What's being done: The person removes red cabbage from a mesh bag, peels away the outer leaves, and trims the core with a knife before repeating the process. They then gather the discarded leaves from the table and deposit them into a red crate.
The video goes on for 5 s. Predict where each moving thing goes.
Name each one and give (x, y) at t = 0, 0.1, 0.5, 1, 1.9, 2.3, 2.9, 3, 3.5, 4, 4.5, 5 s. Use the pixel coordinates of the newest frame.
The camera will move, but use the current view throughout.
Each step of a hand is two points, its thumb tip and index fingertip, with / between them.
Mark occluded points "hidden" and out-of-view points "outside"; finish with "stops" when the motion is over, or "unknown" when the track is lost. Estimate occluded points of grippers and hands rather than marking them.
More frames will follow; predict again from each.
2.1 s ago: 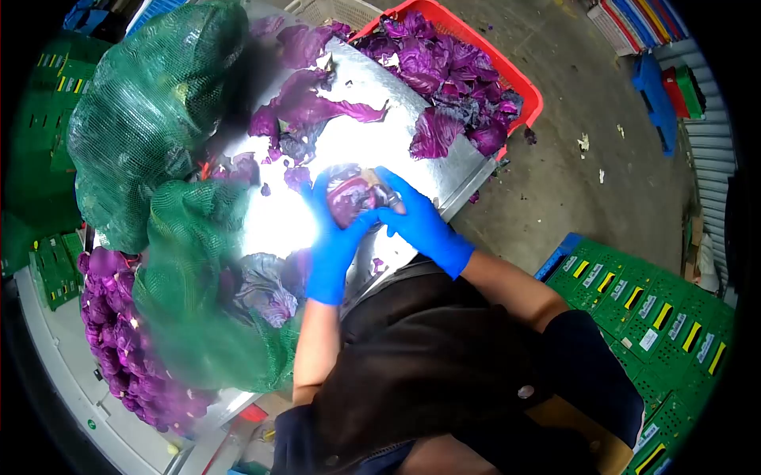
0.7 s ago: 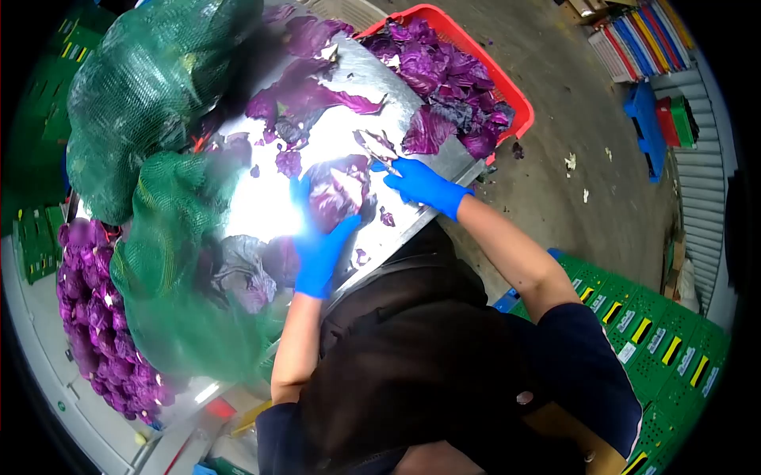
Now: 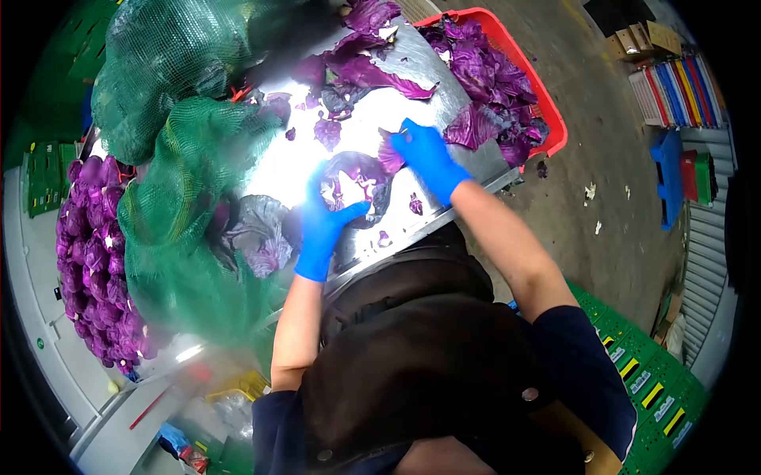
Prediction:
red cabbage head: (353, 189) (356, 192) (360, 178) (374, 182) (366, 168) (362, 165) (372, 165) (371, 168) (372, 188) (370, 175) (375, 145) (379, 146)
curved knife: (390, 134) (405, 137) (362, 164) (371, 145) (385, 118) (365, 148) (358, 111) (367, 109) (405, 102) (364, 132) hidden hidden
left hand: (362, 205)/(325, 162) (362, 212)/(331, 161) (391, 196)/(335, 154) (371, 205)/(341, 145) (391, 192)/(329, 144) (388, 177)/(342, 136) (385, 182)/(335, 132) (387, 189)/(336, 138) (381, 221)/(339, 166) (392, 204)/(336, 171) (397, 168)/(336, 130) (399, 165)/(339, 129)
right hand: (387, 137)/(395, 135) (397, 137)/(409, 132) (369, 176)/(367, 147) (398, 129)/(401, 95) (379, 130)/(393, 113) (376, 168)/(375, 126) (372, 134)/(373, 124) (360, 137)/(361, 121) (403, 120)/(412, 118) (368, 152)/(367, 131) (394, 156)/(408, 117) (398, 115)/(391, 104)

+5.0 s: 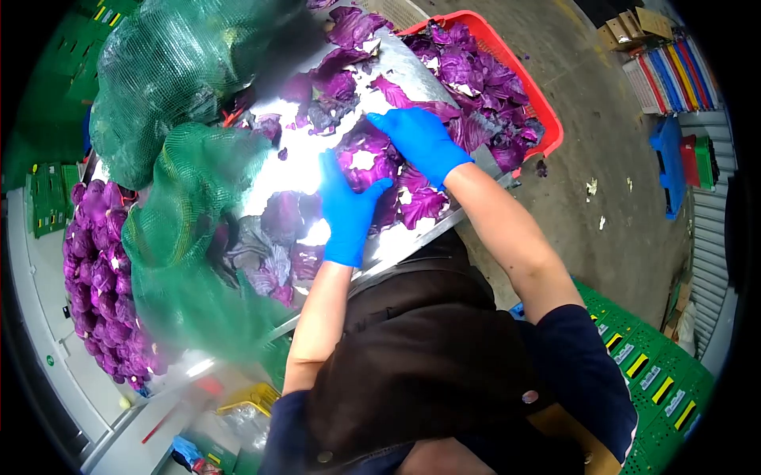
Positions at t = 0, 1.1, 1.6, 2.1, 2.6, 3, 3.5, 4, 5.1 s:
red cabbage head: (366, 163) (370, 201) (362, 187) (343, 169) (257, 164) (264, 201) (216, 249) (166, 284) (170, 271)
curved knife: hidden (354, 103) (407, 143) (408, 124) (389, 85) (289, 132) (270, 154) (259, 169) (176, 210)
left hand: (387, 181)/(325, 149) (386, 228)/(333, 185) (367, 200)/(330, 160) (342, 178)/(320, 143) (213, 191)/(239, 153) (224, 261)/(232, 209) (191, 290)/(203, 241) (172, 317)/(149, 275) (185, 313)/(145, 259)
right hand: (382, 131)/(375, 120) (367, 119)/(373, 100) (396, 180)/(406, 149) (409, 167)/(394, 144) (383, 112)/(382, 69) (297, 182)/(298, 170) (387, 107)/(383, 102) (264, 191)/(258, 167) (180, 254)/(178, 227)

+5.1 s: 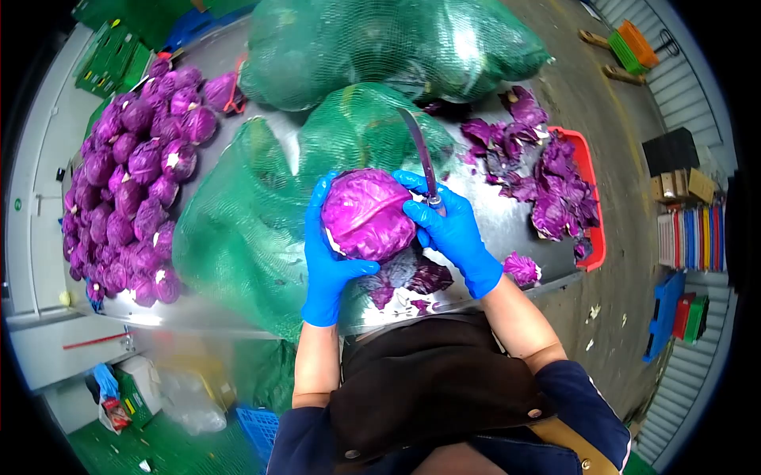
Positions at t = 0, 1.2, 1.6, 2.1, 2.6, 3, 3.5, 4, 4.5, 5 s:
red cabbage head: (367, 215) (509, 226) (489, 236) (499, 250) (491, 242) (494, 244) (495, 252) (513, 259) (480, 270) (480, 246)
curved knife: (426, 164) hidden (543, 210) (488, 192) (511, 245) (511, 220) (511, 192) (517, 229) (540, 207) (596, 185)
left hand: (384, 271)/(325, 180) (517, 243)/(506, 211) (501, 253)/(469, 202) (499, 268)/(492, 215) (496, 264)/(481, 208) (497, 265)/(484, 207) (499, 275)/(477, 213) (509, 284)/(487, 210) (466, 274)/(460, 226) (477, 245)/(459, 216)
right hand: (400, 206)/(399, 178) (527, 224)/(522, 224) (538, 215)/(546, 209) (494, 209)/(494, 185) (526, 257)/(524, 260) (530, 259)/(529, 265) (509, 212)/(498, 207) (528, 248)/(520, 222) (534, 231)/(536, 198) (573, 224)/(570, 217)

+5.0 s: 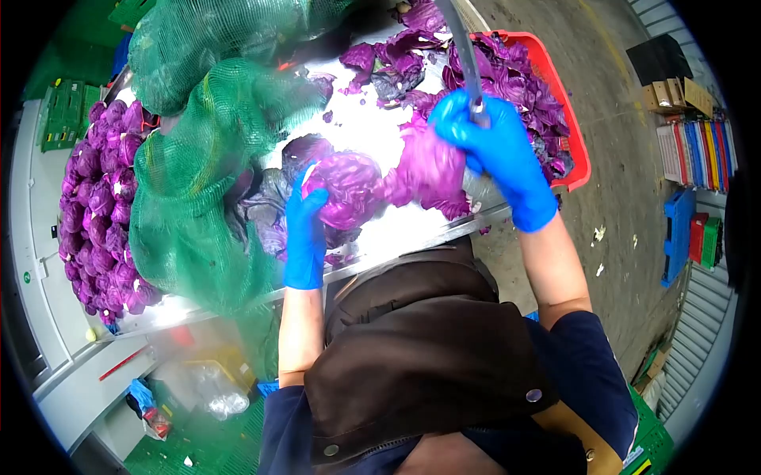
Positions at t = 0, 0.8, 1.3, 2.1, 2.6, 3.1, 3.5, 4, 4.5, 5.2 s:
red cabbage head: (344, 190) (349, 193) (346, 150) (376, 169) (324, 175) (363, 152) (362, 174) (367, 177) (299, 201) (322, 185)
curved knife: (467, 65) (357, 169) (396, 102) (395, 161) (409, 92) (415, 111) (421, 102) (427, 92) (432, 84) (456, 100)
left hand: (323, 192)/(319, 161) (325, 182)/(327, 163) (285, 185)/(306, 164) (400, 188)/(358, 148) (307, 199)/(299, 175) (337, 222)/(284, 162) (379, 192)/(337, 156) (384, 193)/(343, 164) (322, 201)/(297, 176) (293, 184)/(332, 159)
right hand: (437, 134)/(438, 125) (374, 183)/(369, 167) (375, 160)/(371, 118) (398, 181)/(402, 155) (413, 124)/(420, 127) (394, 169)/(383, 130) (387, 181)/(400, 140) (388, 150)/(391, 150) (425, 111)/(458, 82) (425, 127)/(438, 99)

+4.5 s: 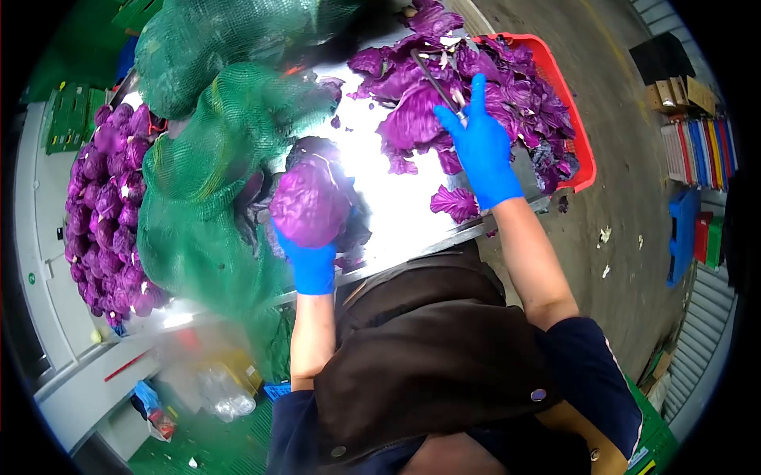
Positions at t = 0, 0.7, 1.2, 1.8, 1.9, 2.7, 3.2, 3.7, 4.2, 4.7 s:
red cabbage head: (310, 204) (333, 189) (320, 173) (233, 216) (216, 230) (110, 246) hidden hidden hidden hidden
curved knife: (441, 89) (465, 105) (357, 137) (451, 97) (467, 84) (406, 102) (87, 195) hidden hidden hidden
slack green mesh bag: (212, 184) (212, 184) (212, 184) (212, 184) (212, 184) (212, 184) (171, 218) (341, 149) (397, 143) (471, 140)
left hand: (333, 205)/(308, 180) (304, 188)/(343, 163) (314, 204)/(278, 147) (205, 244)/(222, 203) (191, 256)/(207, 215) (98, 239)/(98, 238) (87, 237)/(84, 210) (229, 181)/(193, 97) unknown
right hand: (435, 115)/(466, 86) (436, 132)/(447, 103) (369, 146)/(358, 189) (455, 112)/(453, 111) (476, 100)/(473, 100) (402, 128)/(404, 127) (108, 260)/(87, 210) outside (483, 23)/outside (653, 101)/(650, 89)

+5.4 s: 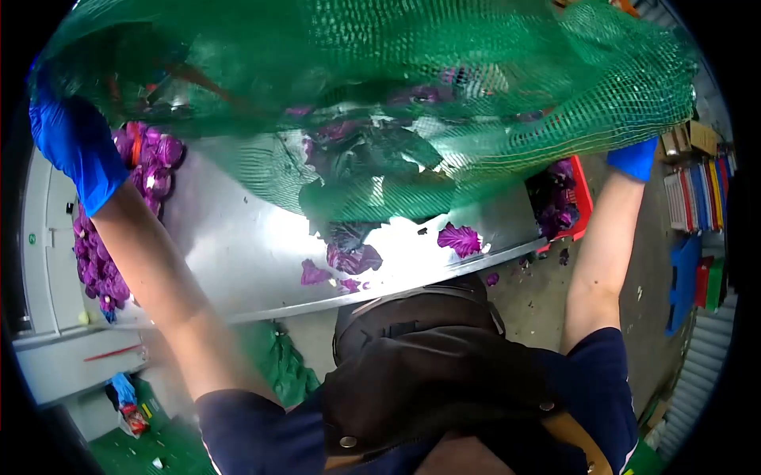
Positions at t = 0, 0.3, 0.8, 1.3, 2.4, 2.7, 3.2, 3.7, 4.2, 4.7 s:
curved knife: hidden hidden (248, 176) (323, 230) hidden hidden hidden hidden (511, 201) hidden
slack green mesh bag: (380, 95) (280, 207) (191, 396) hidden hidden hidden hidden hidden hidden hidden
grey-purple outer leaves: (351, 232) (351, 232) (351, 232) (351, 232) (529, 172) (551, 156) (571, 178) stops
bunch of purple cabbage leaves: (439, 95) (439, 95) (439, 95) (439, 95) (509, 107) (503, 132) (498, 153) (487, 162) (511, 161) (498, 165)
left hand: (57, 68)/(69, 45) (148, 183)/(136, 141) (166, 408)/(153, 408) (246, 190)/(236, 180) (517, 118)/(508, 104) (530, 137)/(522, 118) (521, 138)/(512, 128) (520, 187)/(509, 172) (536, 125)/(532, 116) (516, 140)/(515, 123)
right hand: (598, 36)/(584, 16) (248, 109)/(235, 103) (249, 207)/(253, 205) (315, 238)/(311, 240) (523, 174)/(526, 168) (544, 152)/(544, 154) (544, 162)/(543, 165) (513, 196)/(509, 201) (510, 200)/(504, 206) (505, 195)/(497, 197)

